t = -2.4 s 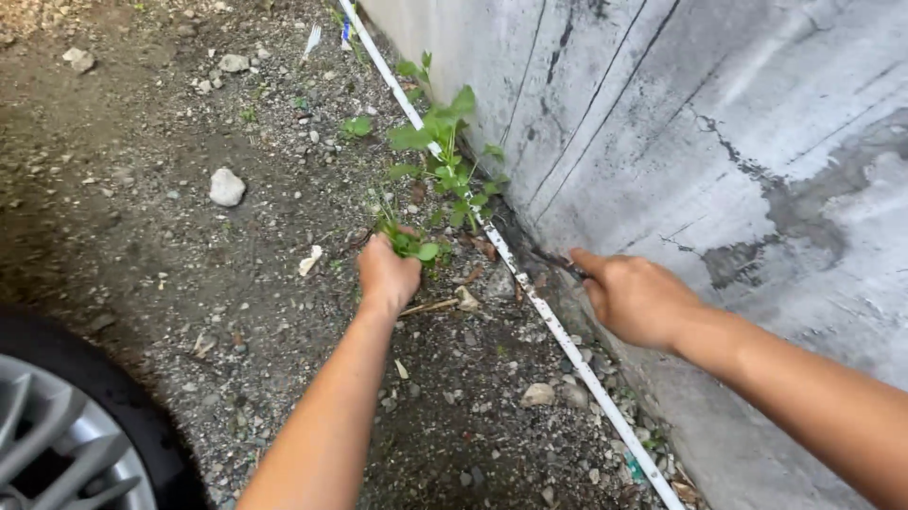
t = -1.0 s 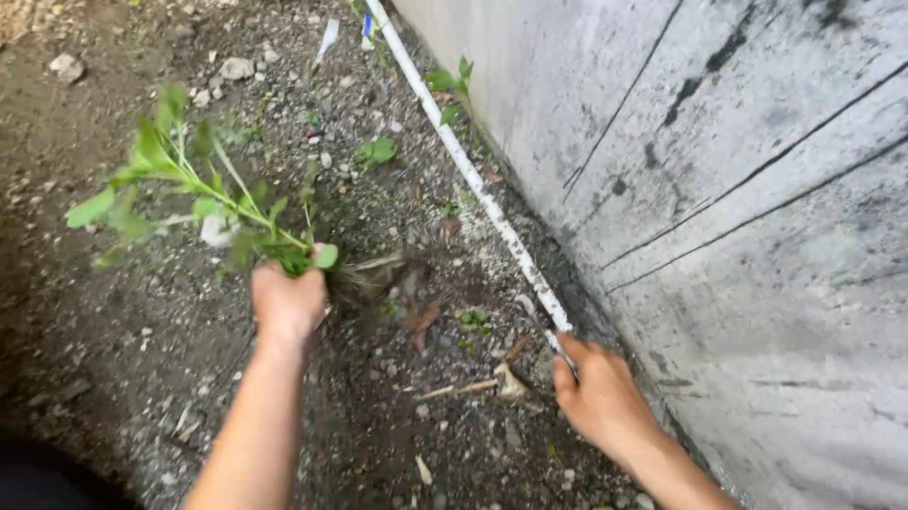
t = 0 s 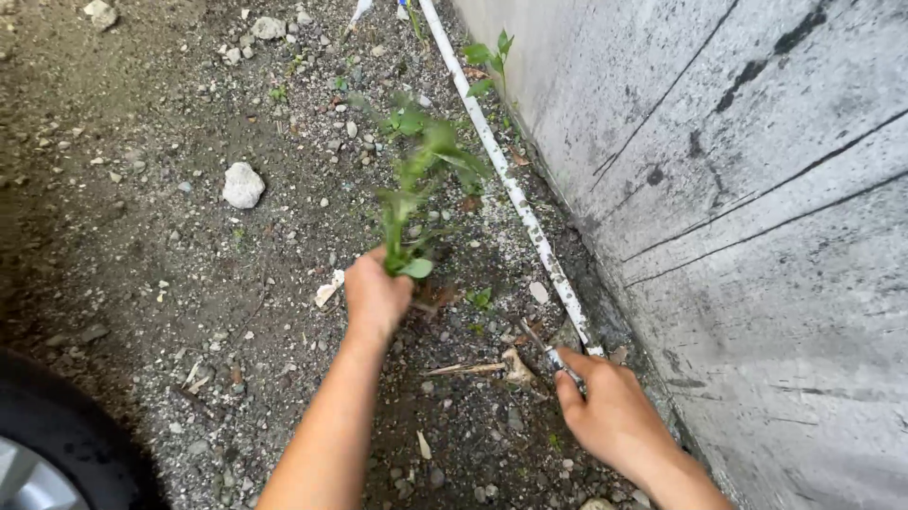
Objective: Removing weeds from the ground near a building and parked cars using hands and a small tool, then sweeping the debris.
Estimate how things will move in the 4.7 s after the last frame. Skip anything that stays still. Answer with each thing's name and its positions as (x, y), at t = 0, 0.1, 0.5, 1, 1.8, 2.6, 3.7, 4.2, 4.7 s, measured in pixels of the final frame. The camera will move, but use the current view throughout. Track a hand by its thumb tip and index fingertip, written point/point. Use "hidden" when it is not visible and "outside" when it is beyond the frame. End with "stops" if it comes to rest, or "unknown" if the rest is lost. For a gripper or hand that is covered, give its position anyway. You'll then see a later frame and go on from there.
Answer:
small knife with worn handle: (552, 354) (527, 351) (512, 386) (519, 345) (505, 355) (519, 356) (543, 246) (564, 207) (583, 223)
bunch of leafy green weeds: (414, 198) (376, 188) (486, 242) (483, 233) (336, 198) (398, 218) (336, 136) (411, 107) (491, 69)
left hand: (407, 274)/(410, 257) (397, 277)/(392, 259) (449, 316)/(467, 286) (470, 309)/(477, 286) (361, 280)/(359, 261) (425, 306)/(423, 287) (400, 205)/(387, 192) (463, 154)/(458, 153) (512, 124)/(507, 121)
right hand: (562, 377)/(562, 344) (540, 378)/(538, 350) (524, 419)/(516, 380) (527, 368)/(531, 342) (513, 372)/(512, 339) (533, 376)/(529, 351) (545, 255)/(549, 239) (575, 218)/(577, 209) (591, 241)/(598, 220)

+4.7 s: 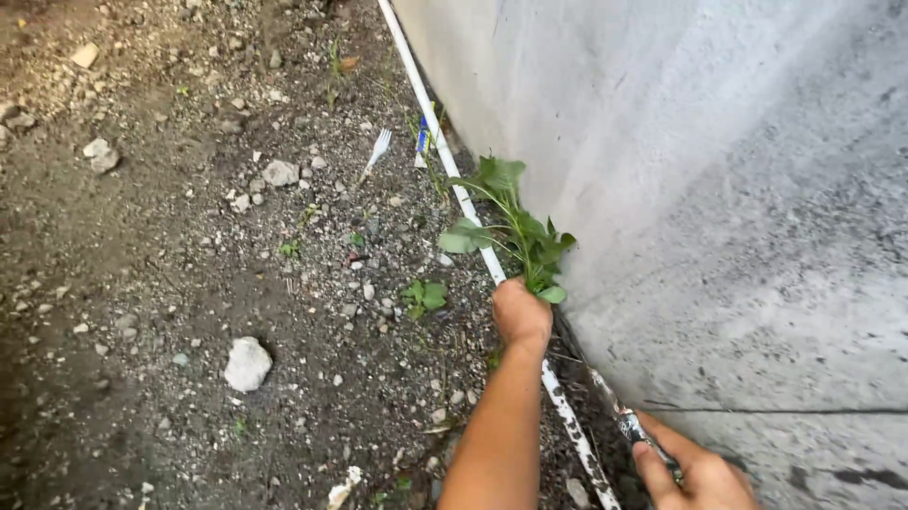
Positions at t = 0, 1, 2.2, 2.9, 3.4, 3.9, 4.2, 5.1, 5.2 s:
small knife with worn handle: (626, 418) (562, 382) (518, 408) (530, 414) (523, 402) (512, 376) (498, 299) (491, 317) (480, 311)
bunch of leafy green weeds: (518, 234) (453, 252) (412, 278) (503, 351) (399, 277) (362, 257) (343, 218) (364, 239) (303, 249)
left hand: (541, 292)/(535, 286) (413, 306)/(411, 292) (397, 361)/(399, 336) (440, 425)/(448, 399) (403, 362)/(389, 342) (359, 346)/(351, 327) (334, 310)/(322, 293) (304, 321)/(273, 264) (228, 336)/(195, 295)
right hand: (639, 447)/(641, 413) (570, 405)/(576, 380) (526, 428)/(526, 394) (533, 431)/(533, 402) (535, 429)/(536, 400) (519, 405)/(524, 370) (506, 321)/(501, 297) (486, 332)/(489, 293) (474, 331)/(481, 294)

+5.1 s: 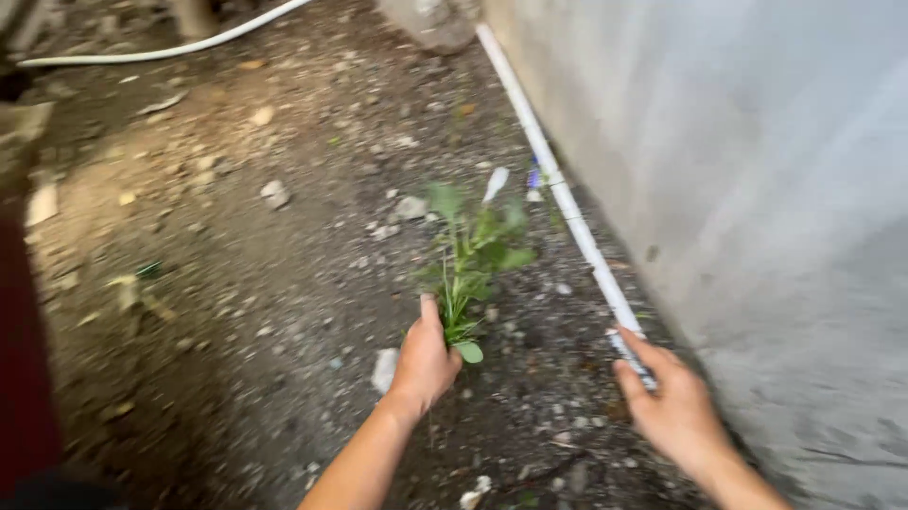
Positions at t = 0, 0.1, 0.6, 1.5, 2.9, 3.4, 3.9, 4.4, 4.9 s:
small knife with worn handle: (624, 351) (610, 345) (573, 358) (581, 254) (531, 266) (550, 280) (599, 289) (590, 281) (563, 269)
bunch of leafy green weeds: (468, 266) (412, 274) (176, 360) stops
left hand: (447, 342)/(422, 291) (383, 351)/(358, 314) (298, 383)/(276, 362) (398, 293)/(397, 288) (437, 227)/(444, 226) (487, 217)/(488, 213) (517, 203)/(521, 197) (498, 224)/(509, 222) (472, 243)/(486, 234)
right hand: (620, 365)/(621, 328) (606, 364)/(610, 328) (572, 383)/(567, 342) (601, 271)/(592, 245) (531, 274)/(538, 262) (552, 295)/(558, 279) (602, 307)/(613, 291) (592, 296)/(602, 281) (566, 280)/(573, 264)

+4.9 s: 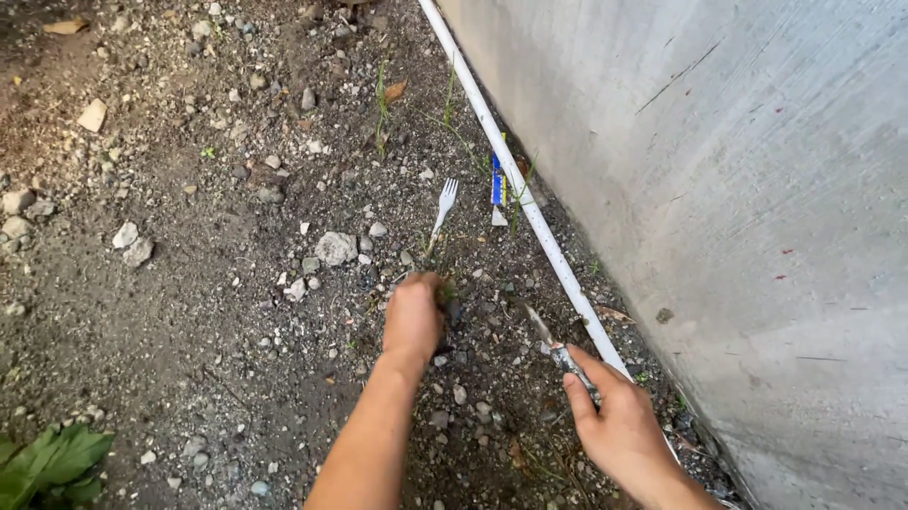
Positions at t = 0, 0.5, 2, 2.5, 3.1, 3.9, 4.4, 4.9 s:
small knife with worn handle: (559, 353) (527, 344) (579, 315) (527, 266) (503, 238) (495, 155) (498, 175) (508, 142)
left hand: (429, 305)/(445, 289) (119, 480)/(82, 430) (458, 206)/(455, 204) (75, 416)/(34, 464) (344, 203)/(340, 196) (337, 100)/(342, 98) (426, 99)/(431, 83) (359, 81)/(364, 79)
right hand: (566, 375)/(570, 342) (533, 363)/(540, 330) (583, 336)/(591, 313) (537, 285)/(543, 260) (512, 253)/(511, 248) (506, 166)/(510, 154) (504, 181)/(510, 169) (514, 156)/(525, 147)

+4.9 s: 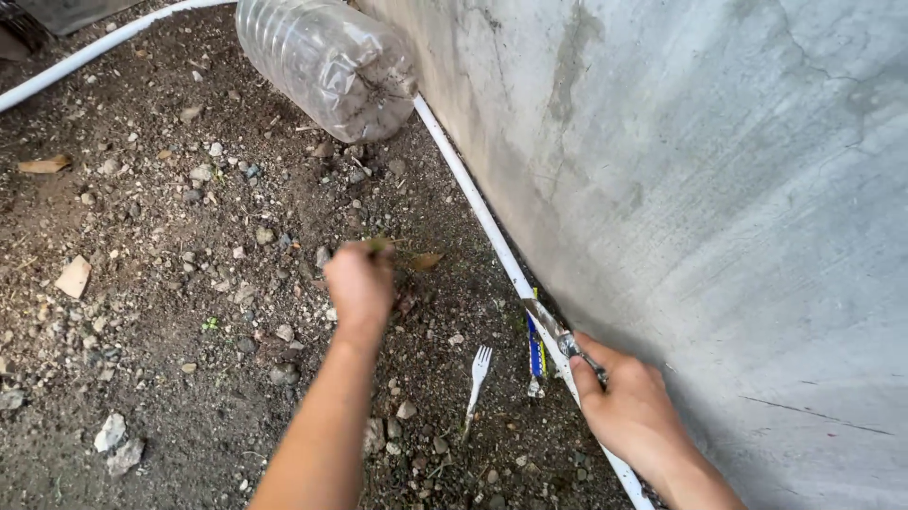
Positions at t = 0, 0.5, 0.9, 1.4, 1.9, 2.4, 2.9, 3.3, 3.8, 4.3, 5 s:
small knife with worn handle: (562, 339) (474, 343) (490, 393) outside outside hidden hidden hidden hidden hidden hidden
left hand: (384, 250)/(388, 245) outside outside outside outside unknown
right hand: (574, 365)/(579, 340) (487, 361)/(487, 331) (493, 425)/(495, 386) outside unknown

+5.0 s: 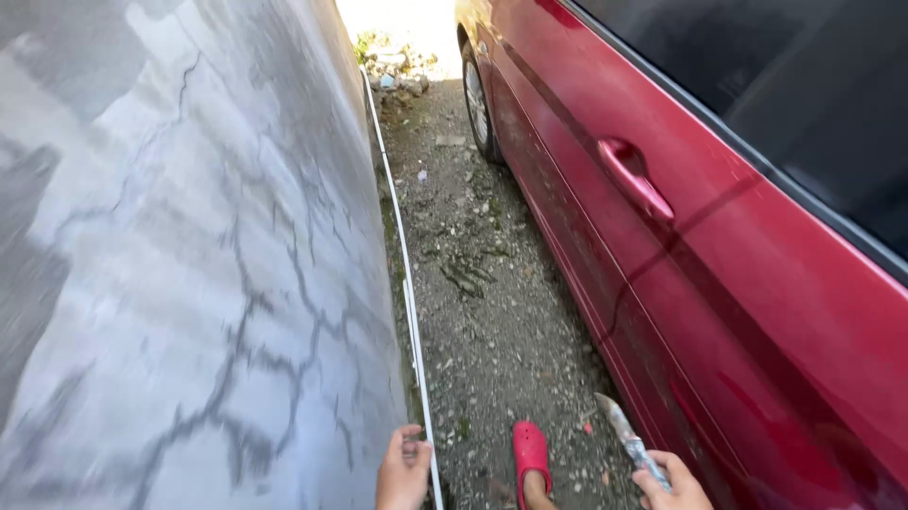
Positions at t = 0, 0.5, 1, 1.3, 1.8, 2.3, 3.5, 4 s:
small knife with worn handle: (631, 442) (502, 246) (467, 139) (444, 64) outside outside outside outside
left hand: (427, 443)/(417, 429) (372, 307)/(366, 302) (368, 132)/(366, 133) (363, 56)/(362, 58) (350, 86)/(346, 88) outside outside outside
right hand: (634, 461)/(641, 449) (503, 260)/(509, 254) (462, 145)/(470, 143) (444, 70)/(450, 70) outside/(415, 6) outside outside outside

